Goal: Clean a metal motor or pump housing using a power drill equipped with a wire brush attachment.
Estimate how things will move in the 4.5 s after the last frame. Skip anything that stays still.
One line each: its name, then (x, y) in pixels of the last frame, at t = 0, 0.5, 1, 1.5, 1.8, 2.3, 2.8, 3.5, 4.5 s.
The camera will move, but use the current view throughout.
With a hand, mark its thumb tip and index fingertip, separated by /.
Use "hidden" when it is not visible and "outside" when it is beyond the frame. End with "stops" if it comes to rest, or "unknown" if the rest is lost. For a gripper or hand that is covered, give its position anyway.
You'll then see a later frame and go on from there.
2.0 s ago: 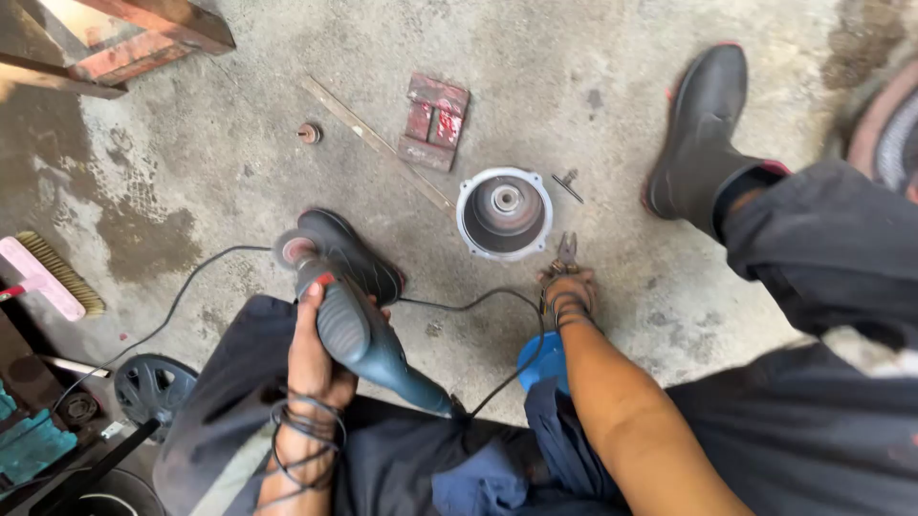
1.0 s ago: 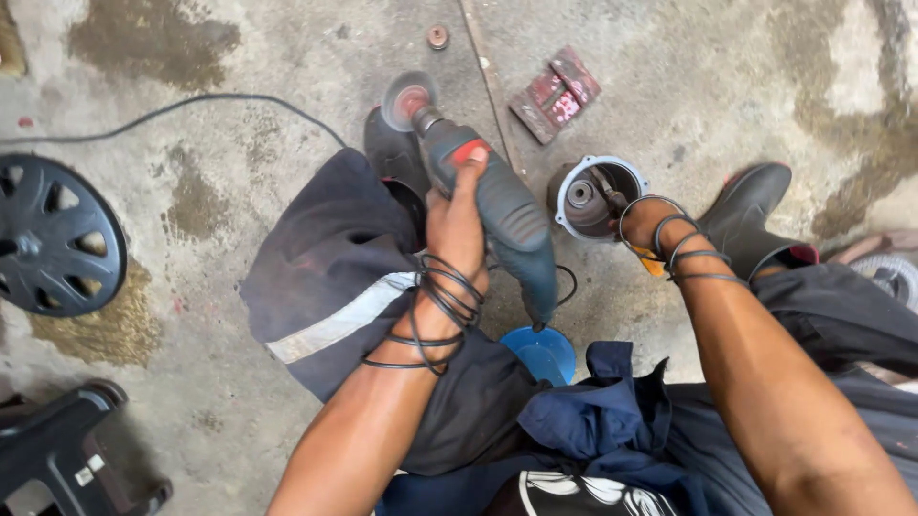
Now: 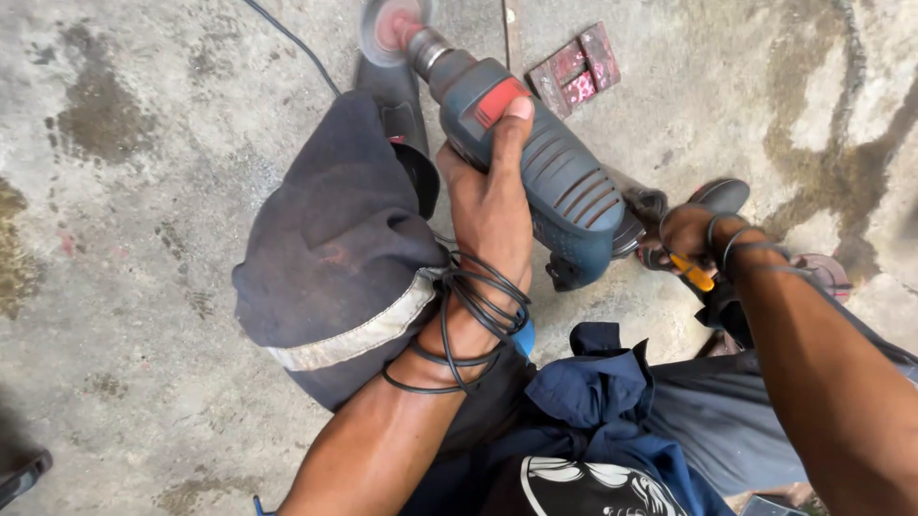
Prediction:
power drill with wire brush: (528, 146) (514, 152) (510, 166) (530, 147) (546, 142) (522, 163) (522, 159) (555, 116) (579, 84)
cylindrical metal housing: (628, 215) (610, 216) (667, 66) (700, 40) (701, 72) (671, 85) (646, 106) (697, 79) (697, 79)
pliers with orange handles: (668, 247) (636, 283) (659, 166) (634, 140) (618, 148) (603, 162) (581, 176) (714, 158) (704, 149)
left hand: (527, 108)/(482, 125) (522, 113)/(471, 128) (523, 120)/(471, 134) (536, 124)/(507, 105) (548, 112)/(521, 104) (530, 115)/(493, 123) (533, 103)/(494, 123) (562, 72)/(530, 87) (584, 37)/(548, 56)
right hand: (653, 249)/(651, 254) (622, 282)/(626, 286) (656, 154)/(644, 170) (611, 148)/(611, 144) (593, 156)/(588, 158) (575, 164)/(574, 172) (562, 183)/(562, 188) (701, 196)/(711, 190) (683, 207)/(719, 195)

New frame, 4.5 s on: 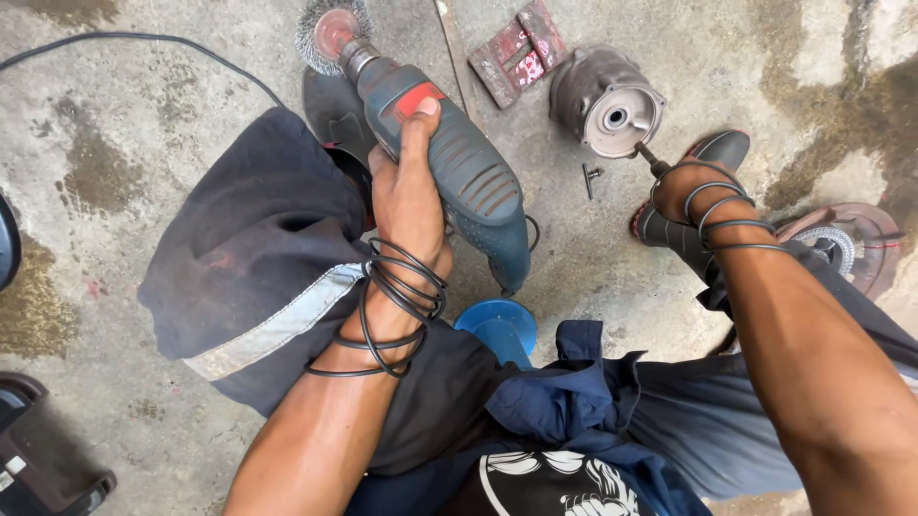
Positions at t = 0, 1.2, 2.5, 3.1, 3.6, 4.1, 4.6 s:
power drill with wire brush: (445, 149) (502, 156) (679, 176) (682, 190) (686, 196) (670, 188) (669, 180)
pliers with orange handles: (657, 166) (633, 324) (633, 324) (633, 324) hidden hidden hidden
left hand: (417, 115)/(423, 123) (517, 102)/(479, 126) (710, 163)/(661, 171) (713, 176)/(657, 186) (720, 182)/(665, 190) (690, 168)/(643, 180) (688, 160)/(644, 170)
right hand: (650, 226)/(690, 208) (616, 229)/(575, 193) (637, 211)/(706, 208) (641, 229)/(711, 222) (643, 235)/(711, 231) (631, 226)/(697, 218) (625, 220)/(697, 212)

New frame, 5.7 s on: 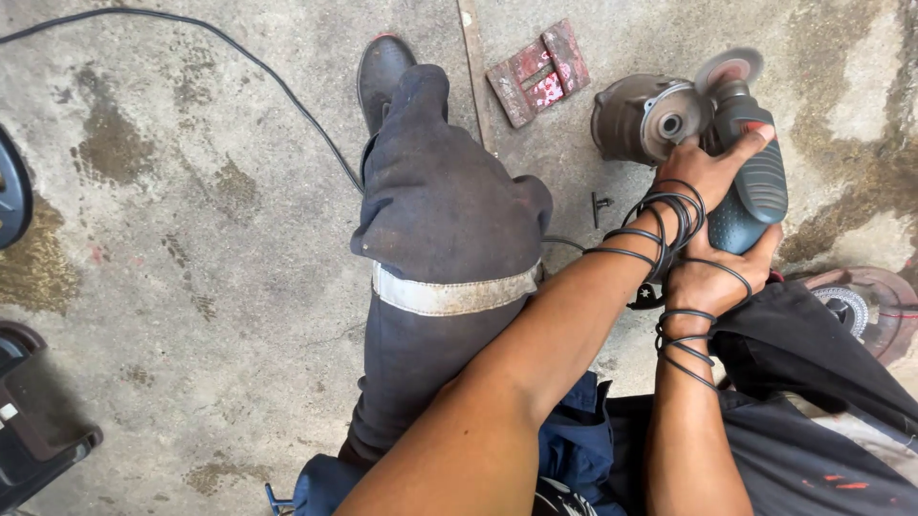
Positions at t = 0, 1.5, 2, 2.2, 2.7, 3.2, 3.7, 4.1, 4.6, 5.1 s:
power drill with wire brush: (749, 155) (704, 172) (703, 182) (706, 193) (706, 202) (723, 202) (717, 201) (710, 206) (721, 201) (718, 199)
left hand: (767, 136)/(734, 163) (726, 156)/(682, 166) (722, 167)/(674, 171) (727, 178)/(676, 181) (727, 187)/(675, 189) (740, 192)/(689, 195) (736, 185)/(688, 189) (731, 198)/(679, 197) (739, 191)/(689, 193) (741, 190)/(688, 188)
right hand: (695, 213)/(750, 211) (656, 213)/(723, 214) (656, 222)/(727, 219) (660, 232)/(732, 228) (662, 240)/(734, 238) (679, 245)/(744, 247) (673, 248)/(742, 247) (666, 253)/(729, 255) (674, 243)/(737, 249) (671, 243)/(732, 247)

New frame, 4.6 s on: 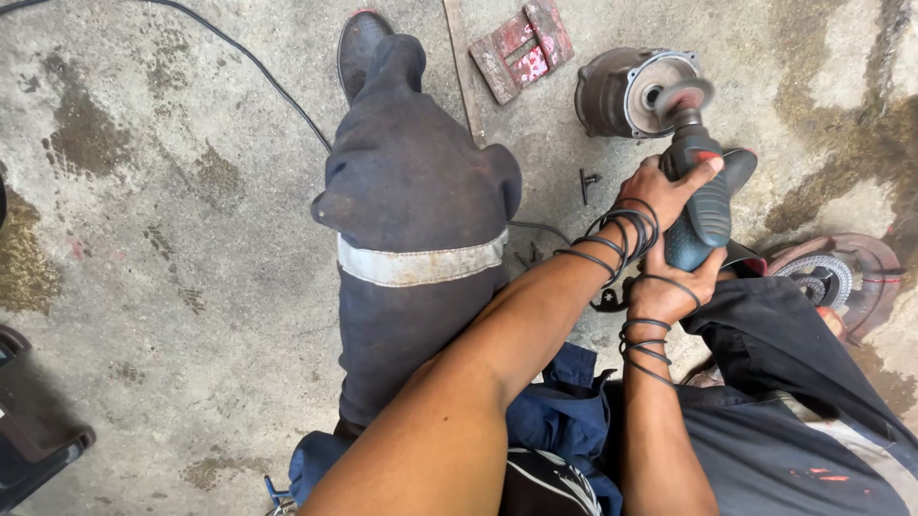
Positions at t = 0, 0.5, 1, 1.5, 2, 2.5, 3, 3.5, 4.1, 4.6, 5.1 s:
power drill with wire brush: (700, 179) (698, 177) (701, 167) (683, 171) (680, 175) (678, 187) (694, 182) (667, 162) (663, 162) (665, 147) (670, 154)
left hand: (717, 168)/(669, 173) (719, 166)/(668, 167) (727, 151)/(669, 154) (708, 157)/(652, 157) (705, 162)/(649, 160) (702, 175)/(646, 176) (728, 171)/(667, 170) (687, 149)/(645, 152) (686, 145)/(620, 148) (697, 121)/(648, 139) (720, 124)/(663, 142)
right hand: (656, 223)/(717, 227) (653, 224)/(712, 226) (652, 211)/(709, 211) (639, 208)/(683, 212) (638, 210)/(680, 215) (635, 221)/(671, 232) (639, 219)/(692, 230) (624, 197)/(678, 200) (629, 205)/(662, 203) (607, 188)/(691, 173) (603, 184)/(687, 180)

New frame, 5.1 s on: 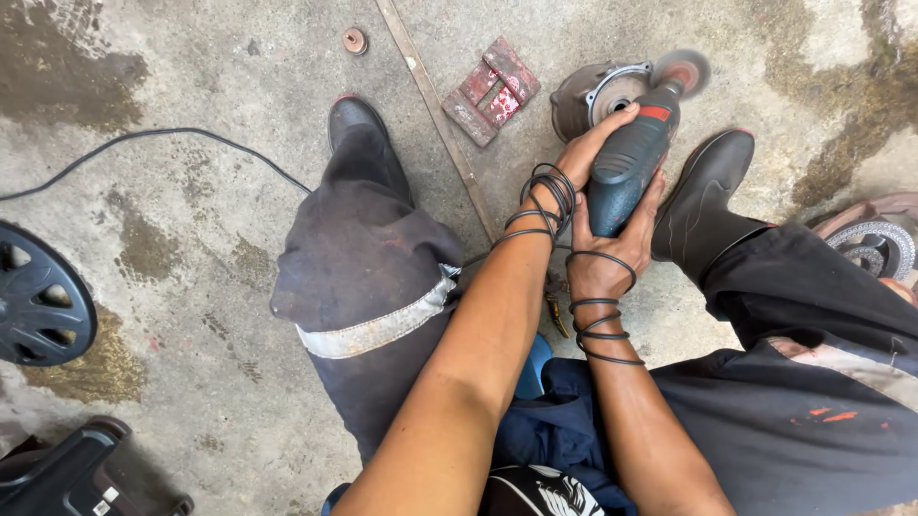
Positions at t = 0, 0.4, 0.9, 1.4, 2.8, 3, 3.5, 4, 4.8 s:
power drill with wire brush: (635, 146) (624, 151) (618, 145) (616, 142) (617, 135) (618, 137) (607, 158) (675, 209) (672, 172)
left hand: (663, 110)/(636, 130) (645, 116)/(627, 132) (644, 107)/(629, 123) (636, 108)/(620, 123) (632, 100)/(616, 115) (629, 101)/(613, 122) (616, 123)/(593, 146) (701, 201)/(660, 190) (681, 170)/(633, 162)
right hand: (576, 191)/(660, 169) (566, 194)/(648, 175) (566, 197)/(644, 175) (562, 191)/(641, 165) (565, 190)/(643, 161) (564, 189)/(643, 161) (560, 214)/(636, 178) (632, 264)/(708, 242) (638, 220)/(702, 218)

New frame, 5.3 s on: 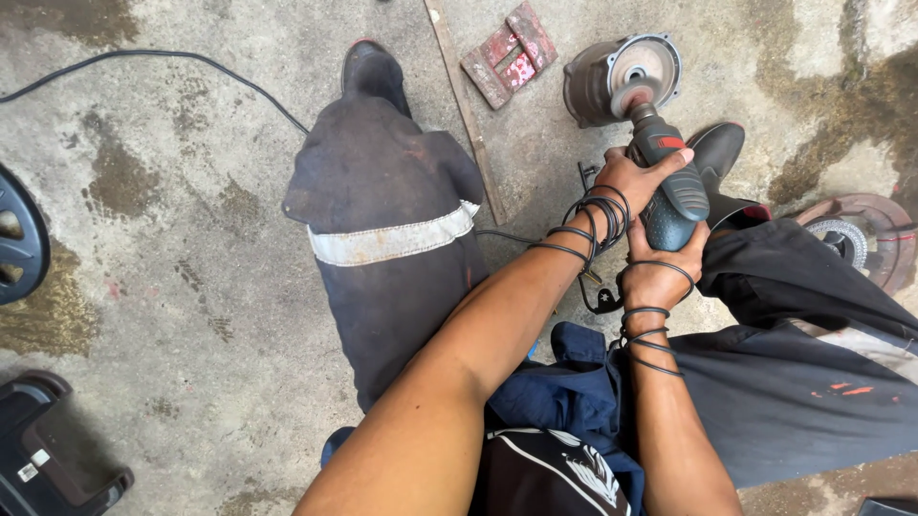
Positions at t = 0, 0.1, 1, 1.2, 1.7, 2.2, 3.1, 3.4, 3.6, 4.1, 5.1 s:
power drill with wire brush: (670, 168) (669, 168) (658, 167) (649, 160) (647, 124) (614, 148) (609, 147) (612, 147) (608, 152) (586, 171) (586, 190)
left hand: (691, 156)/(635, 161) (691, 159)/(632, 164) (678, 156)/(619, 155) (669, 150)/(610, 149) (664, 113)/(609, 118) (632, 134)/(578, 143) (618, 128)/(577, 148) (620, 129)/(576, 143) (620, 134)/(574, 148) (607, 172)/(562, 147) (605, 185)/(561, 171)
right hand: (645, 212)/(693, 210) (648, 213)/(695, 211) (628, 213)/(670, 214) (624, 202)/(667, 204) (616, 173)/(680, 166) (592, 203)/(644, 187) (592, 197)/(642, 183) (594, 203)/(642, 188) (587, 195)/(635, 187) (544, 218)/(566, 229) (560, 235)/(580, 244)

